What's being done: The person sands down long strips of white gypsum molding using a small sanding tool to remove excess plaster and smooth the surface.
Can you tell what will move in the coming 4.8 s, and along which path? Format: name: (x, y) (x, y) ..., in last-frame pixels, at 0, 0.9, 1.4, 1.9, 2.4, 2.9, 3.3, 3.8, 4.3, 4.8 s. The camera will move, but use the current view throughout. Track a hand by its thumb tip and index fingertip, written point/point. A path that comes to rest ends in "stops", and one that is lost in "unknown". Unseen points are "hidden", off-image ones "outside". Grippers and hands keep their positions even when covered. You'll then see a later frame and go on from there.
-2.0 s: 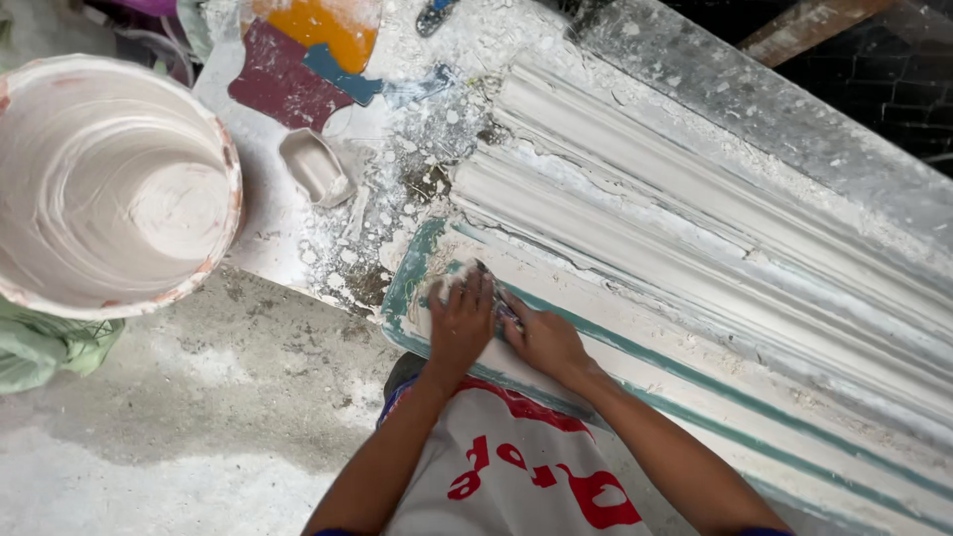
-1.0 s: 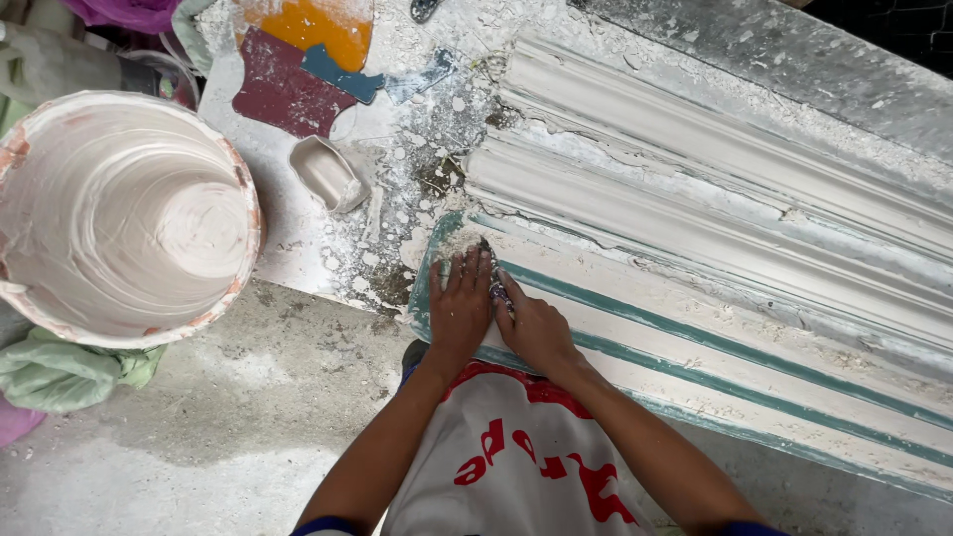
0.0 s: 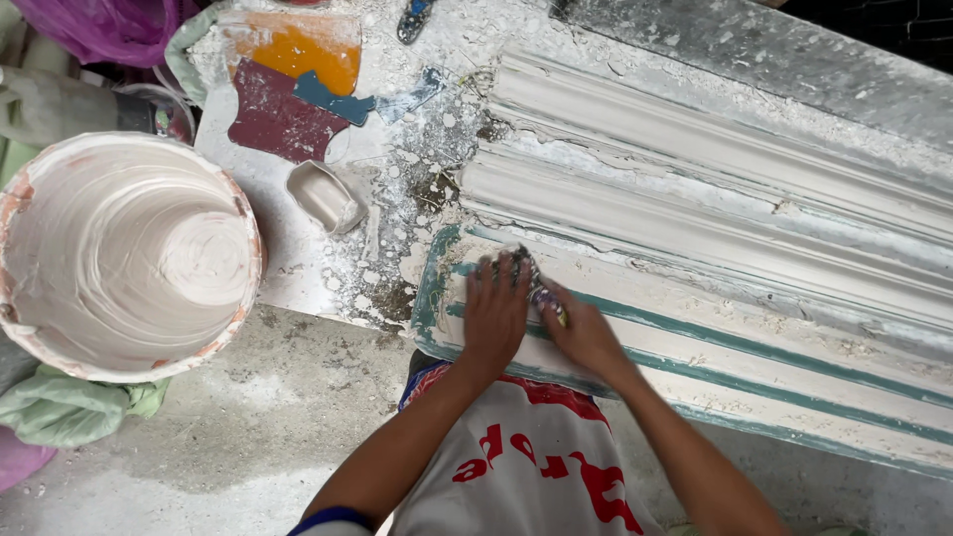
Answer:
small metal hand scraper: (535, 286) (535, 249) (518, 244) (557, 314) (500, 251) (585, 267) (590, 264) (614, 265) (630, 265) (661, 273)
left hand: (522, 297)/(529, 263) (528, 263)/(519, 237) (513, 257)/(506, 228) (559, 295)/(586, 239) (477, 261)/(525, 266) (551, 274)/(590, 286) (573, 280)/(600, 287) (594, 281)/(625, 289) (616, 282)/(636, 294) (649, 287)/(668, 303)
right hand: (539, 311)/(538, 281) (545, 273)/(541, 257) (529, 264)/(529, 247) (552, 356)/(553, 336) (754, 354)/(772, 344) (751, 354)/(771, 344) (742, 355)/(769, 344) (751, 355)/(772, 346) (752, 358)/(785, 355) (752, 357)/(794, 362)

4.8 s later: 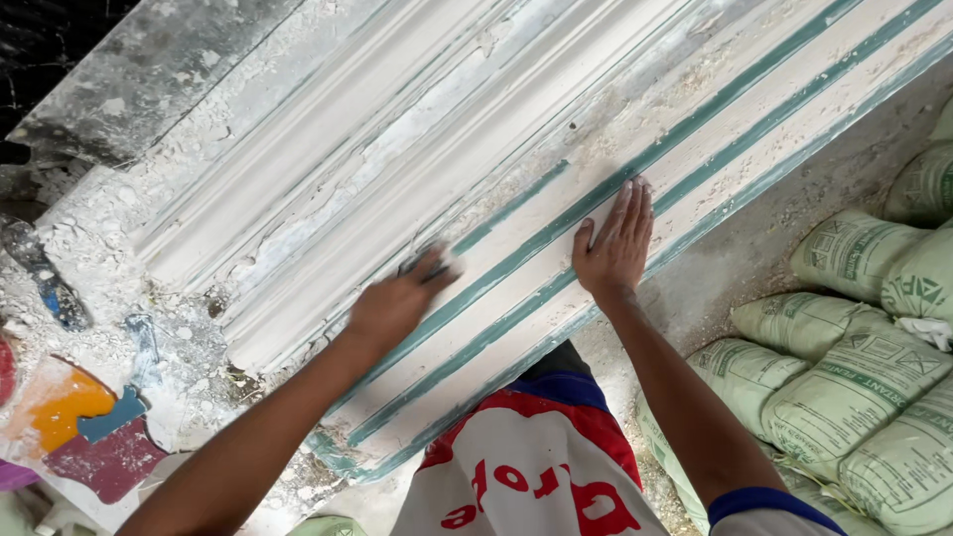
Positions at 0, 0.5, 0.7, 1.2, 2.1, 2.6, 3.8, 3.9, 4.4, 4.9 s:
small metal hand scraper: (426, 268) (540, 193) (496, 232) (540, 187) (722, 24) (680, 65) (792, 3) outside (804, 3) outside
left hand: (426, 295)/(462, 278) (538, 210)/(564, 201) (500, 251)/(519, 238) (551, 214)/(570, 195) (704, 68)/(714, 66) (688, 98)/(700, 85) (797, 19)/(807, 11) (809, 2)/(819, 1) (806, 26)/(816, 7) outside
right hand: (586, 223)/(626, 184) (609, 224)/(647, 178) (737, 126)/(776, 81) (784, 56)/(825, 16) (790, 58)/(843, 13) (788, 58)/(846, 7) outside outside outside outside

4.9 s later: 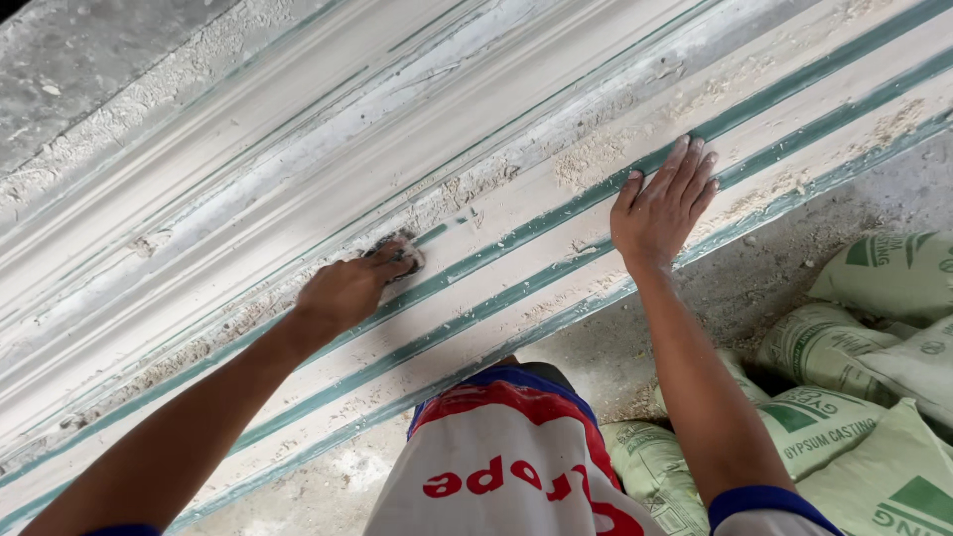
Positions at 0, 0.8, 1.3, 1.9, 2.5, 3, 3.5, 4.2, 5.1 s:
small metal hand scraper: (389, 256) (448, 220) (437, 223) (434, 225) (516, 174) (520, 171) (572, 143) (638, 100) (758, 30)
left hand: (381, 276)/(422, 260) (433, 250)/(469, 233) (426, 247)/(465, 232) (431, 244)/(462, 237) (500, 198)/(537, 191) (514, 193)/(544, 182) (569, 160)/(596, 154) (625, 128)/(656, 115) (737, 64)/(774, 49)
right hand: (638, 169)/(687, 137) (638, 169)/(690, 138) (638, 169)/(687, 137) (640, 168)/(684, 135) (640, 169)/(690, 134) (641, 168)/(693, 131) (650, 166)/(703, 130) (929, 18)/outside outside

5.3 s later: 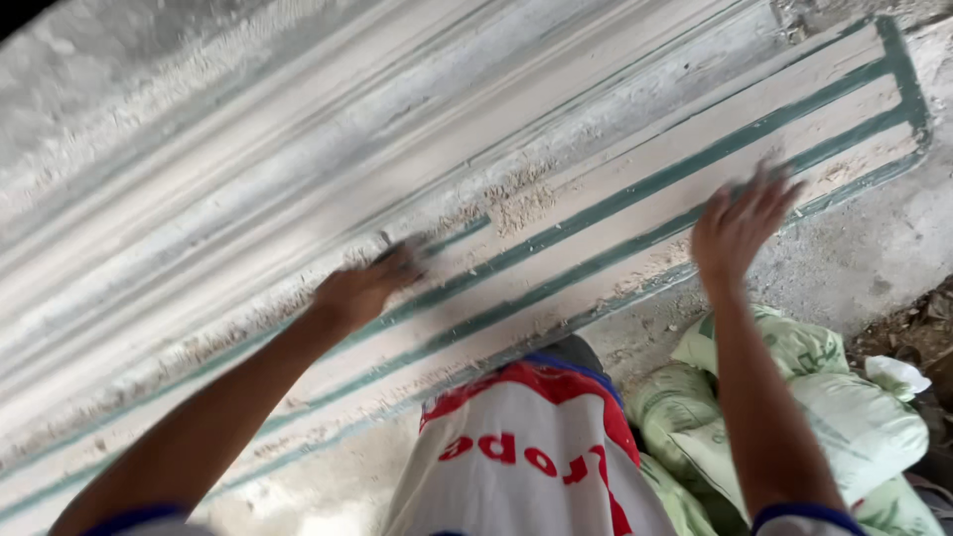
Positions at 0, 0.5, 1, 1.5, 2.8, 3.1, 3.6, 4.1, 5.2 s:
small metal hand scraper: (398, 259) (440, 240) (448, 246) (485, 221) (617, 152) (787, 64) (797, 54) (795, 55) (712, 64)
left hand: (377, 288)/(429, 268) (423, 269)/(471, 243) (430, 264)/(480, 245) (470, 240)/(514, 225) (604, 174)/(634, 163) (769, 87)/(785, 78) (779, 89)/(796, 80) (783, 88)/(805, 70) (747, 47)/(723, 51)
right hand: (728, 191)/(763, 159) (760, 144)/(802, 121) (765, 145)/(805, 119) (762, 145)/(808, 121) (765, 149)/(813, 119) (766, 150)/(815, 122) (768, 148)/(817, 119) (767, 149)/(815, 119) (754, 163)/(803, 121)

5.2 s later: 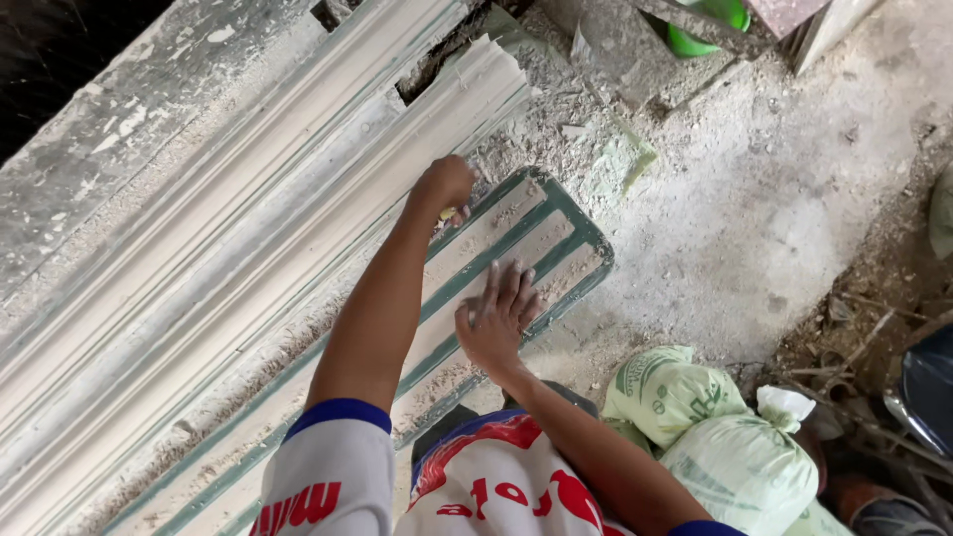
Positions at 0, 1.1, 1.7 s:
small metal hand scraper: (453, 205) (428, 214) (421, 174)
left hand: (472, 189)/(462, 192) (458, 195)/(432, 216) (425, 180)/(414, 190)
right hand: (462, 304)/(490, 262) (525, 231)/(546, 190) (563, 209)/(567, 215)

